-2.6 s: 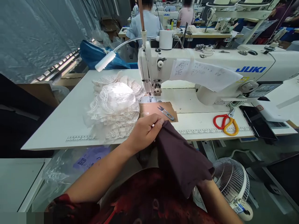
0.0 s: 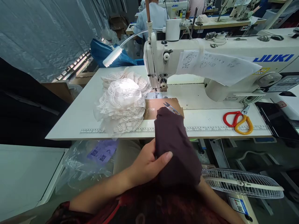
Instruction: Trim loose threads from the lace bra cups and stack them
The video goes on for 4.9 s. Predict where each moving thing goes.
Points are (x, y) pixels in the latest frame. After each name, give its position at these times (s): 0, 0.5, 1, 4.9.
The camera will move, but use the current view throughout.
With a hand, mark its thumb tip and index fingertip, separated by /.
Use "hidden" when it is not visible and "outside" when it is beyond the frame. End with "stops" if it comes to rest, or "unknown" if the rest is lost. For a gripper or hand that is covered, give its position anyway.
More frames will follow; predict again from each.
dark maroon cloth: (175, 148) (177, 150) (170, 137) hidden
clear plastic bag with purple label: (89, 165) (89, 165) (89, 165) (39, 190)
left hand: (169, 154)/(173, 143) (166, 171)/(162, 170) (171, 140)/(167, 141) (99, 152)/(103, 152)

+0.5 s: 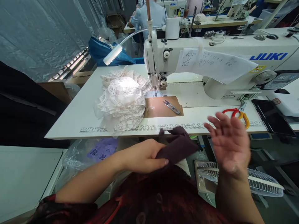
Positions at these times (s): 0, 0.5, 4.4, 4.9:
dark maroon cloth: (178, 146) (170, 133) hidden hidden
clear plastic bag with purple label: (89, 162) (89, 162) (39, 190) outside
left hand: (167, 166)/(163, 165) (172, 136)/(168, 138) (100, 152)/(104, 151) unknown
right hand: (223, 162)/(224, 121) (177, 145)/(174, 136) (94, 165)/(109, 163) (93, 167)/(106, 166)

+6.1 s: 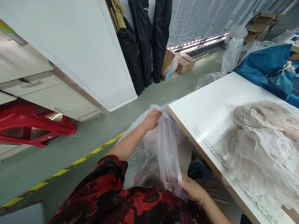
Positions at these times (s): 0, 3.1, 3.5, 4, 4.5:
clear plastic bag with purple label: (156, 149) (167, 144) (161, 140) stops
stack of white lace bra cups: (265, 152) (263, 151) (255, 140) (255, 128) (237, 126)
left hand: (158, 122)/(162, 115) (182, 143)/(176, 139) (246, 150)/(246, 121) (278, 150)/(285, 122) (254, 148)/(229, 105)
right hand: (175, 178)/(165, 184) outside (290, 182)/(288, 155) outside (291, 102)/(289, 110)

